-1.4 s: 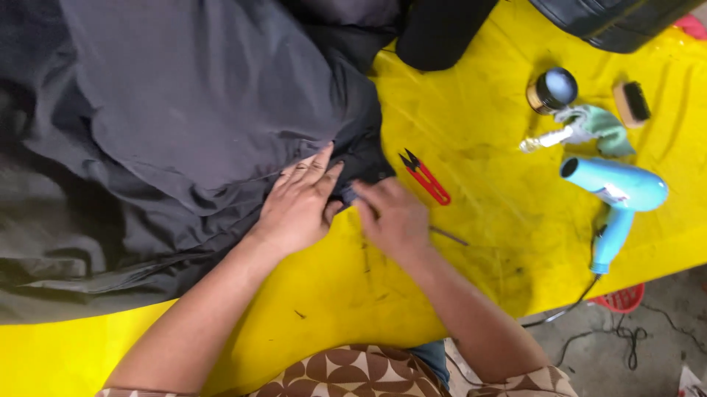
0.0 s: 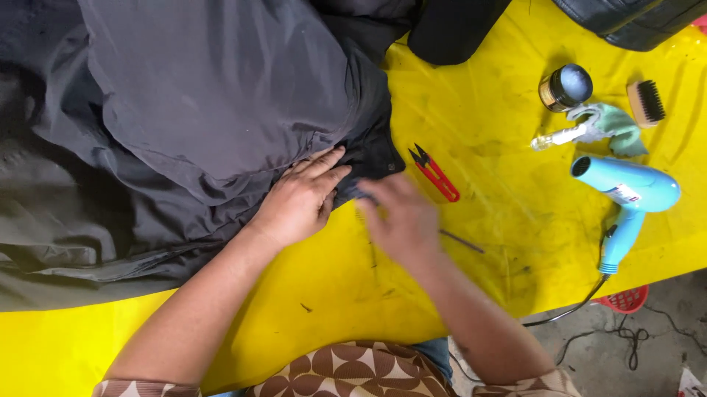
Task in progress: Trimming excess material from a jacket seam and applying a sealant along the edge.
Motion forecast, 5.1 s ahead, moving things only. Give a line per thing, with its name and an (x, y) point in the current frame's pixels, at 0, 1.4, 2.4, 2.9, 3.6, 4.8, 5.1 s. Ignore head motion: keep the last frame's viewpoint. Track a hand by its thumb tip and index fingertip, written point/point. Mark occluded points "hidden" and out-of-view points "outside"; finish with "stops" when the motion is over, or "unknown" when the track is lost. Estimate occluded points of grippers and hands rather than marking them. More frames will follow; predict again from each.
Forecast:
thin stick with cloth-wrapped tip: (418, 221) (379, 228) (403, 203) (418, 173) (390, 216) (416, 194) (427, 195)
left hand: (332, 192)/(350, 168) (310, 219)/(315, 184) (311, 220)/(314, 189) (317, 236)/(318, 180) (313, 215)/(316, 183) stops
right hand: (364, 202)/(360, 184) (330, 217)/(322, 203) (350, 183)/(352, 171) (360, 150)/(365, 138) (338, 210)/(334, 194) (354, 174)/(360, 164) (373, 173)/(379, 160)

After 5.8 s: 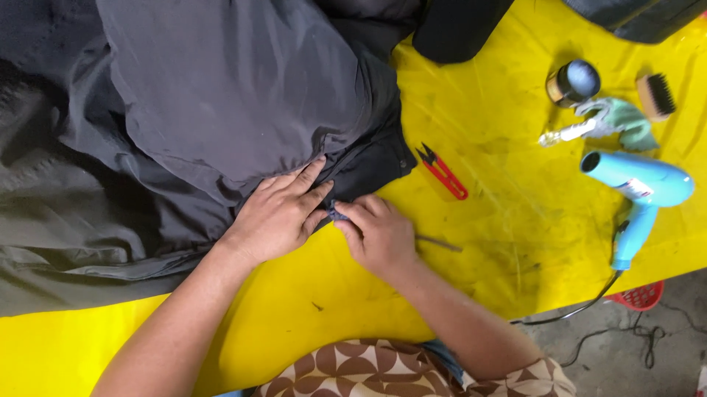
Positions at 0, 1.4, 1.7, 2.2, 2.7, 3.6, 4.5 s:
thin stick with cloth-wrapped tip: (393, 230) (418, 259) stops
small clear spray bottle with white top: (567, 133) (567, 133) (566, 124) (524, 112) (471, 171) (405, 203) (405, 220)
left hand: (323, 216)/(328, 187) (326, 216)/(330, 187) (326, 211)/(332, 185) (332, 208)/(338, 183) (338, 212)/(342, 187) (325, 248)/(343, 234) (270, 131)/(274, 130)
right hand: (340, 223)/(337, 206) (522, 174)/(553, 159) (542, 141)/(621, 128) (512, 119)/(531, 93) (464, 166)/(479, 138) (398, 196)/(389, 178) (393, 208)/(385, 199)

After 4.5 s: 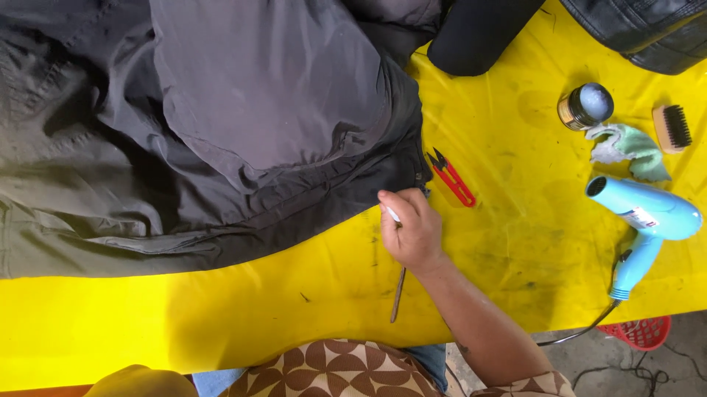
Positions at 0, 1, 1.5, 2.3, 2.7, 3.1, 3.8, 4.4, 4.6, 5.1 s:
thin stick with cloth-wrapped tip: (404, 265) (404, 265) (404, 265) (404, 265) (404, 265) (404, 265) (384, 263) (403, 232) (446, 201) (457, 195)
small clear spray bottle with white top: (394, 217) (392, 216) (474, 173) (552, 171) stops
left hand: (278, 123)/(283, 123) (289, 203)/(290, 198) (287, 200)/(283, 192) (285, 203)/(283, 194) (285, 204)/(282, 195) (285, 204)/(283, 192) (280, 201)/(277, 196) (345, 197)/(355, 171) stops
right hand: (385, 206)/(377, 195) (384, 208)/(373, 197) (468, 166)/(489, 147) (534, 155)/(550, 156) (524, 163)/(574, 159) (500, 192)/(564, 184) (389, 227)/(406, 209) (375, 212)/(367, 183) (421, 173)/(413, 147) (413, 165)/(411, 155)

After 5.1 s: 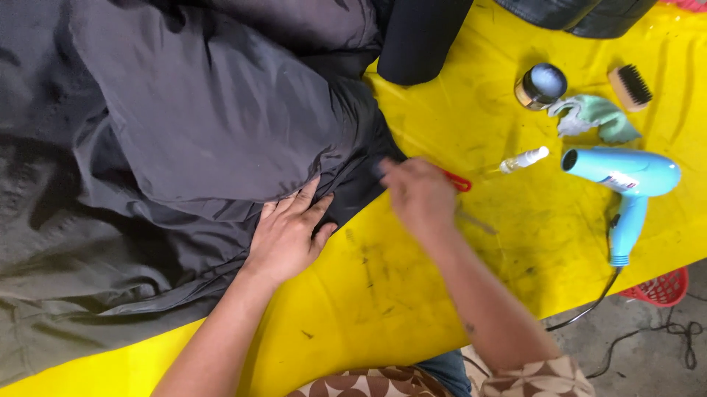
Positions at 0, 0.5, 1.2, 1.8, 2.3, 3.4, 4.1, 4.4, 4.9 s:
thin stick with cloth-wrapped tip: (435, 200) (402, 223) (427, 193) (401, 228) (401, 224) (399, 223) (435, 200) (412, 212) (430, 191)
right hand: (388, 179)/(384, 170) (353, 216)/(350, 205) (382, 170)/(387, 153) (354, 221)/(349, 205) (351, 213)/(355, 203) (351, 208)/(354, 201) (388, 176)/(388, 160) (363, 191)/(364, 184) (380, 164)/(385, 152)

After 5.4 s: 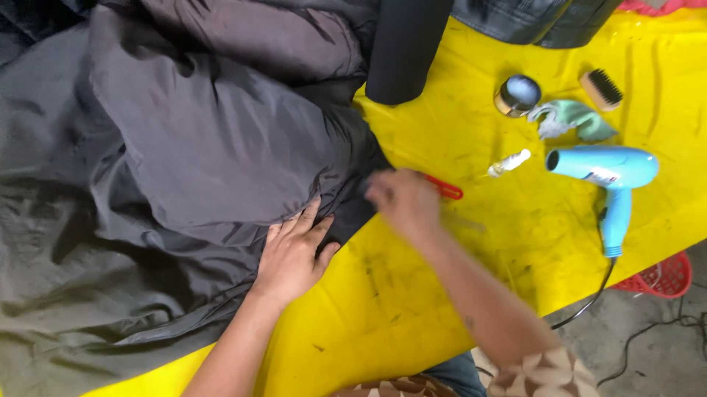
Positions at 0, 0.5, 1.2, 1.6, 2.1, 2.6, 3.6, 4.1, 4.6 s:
thin stick with cloth-wrapped tip: (423, 208) (401, 242) (424, 204) (413, 216) (427, 198) (424, 195) (405, 242) (403, 235) (414, 210)
right hand: (371, 193)/(376, 181) (353, 237)/(349, 224) (374, 185)/(378, 172) (361, 202)/(363, 197) (377, 181)/(379, 168) (378, 175)/(380, 162) (357, 242)/(354, 228) (354, 234)/(352, 224) (362, 202)/(367, 193)

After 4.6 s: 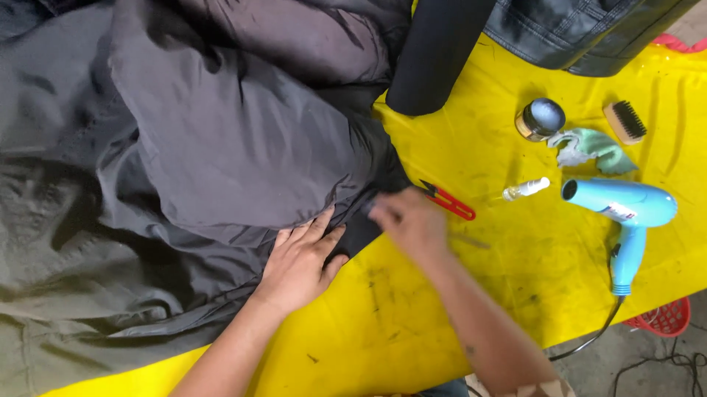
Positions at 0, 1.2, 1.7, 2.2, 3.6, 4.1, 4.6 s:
thin stick with cloth-wrapped tip: (426, 226) (427, 240) (422, 241) (418, 254) (461, 223) (457, 228) (406, 245)
left hand: (342, 258)/(342, 230) (344, 257)/(342, 228) (344, 258)/(343, 228) (344, 260)/(343, 229) (332, 250)/(327, 226) (311, 233)/(318, 221) (311, 238)/(320, 232)
right hand: (373, 212)/(380, 202) (377, 217)/(384, 206) (371, 220)/(379, 211) (370, 244)/(371, 227) (435, 192)/(437, 181) (427, 198)/(431, 187) (358, 231)/(360, 219)

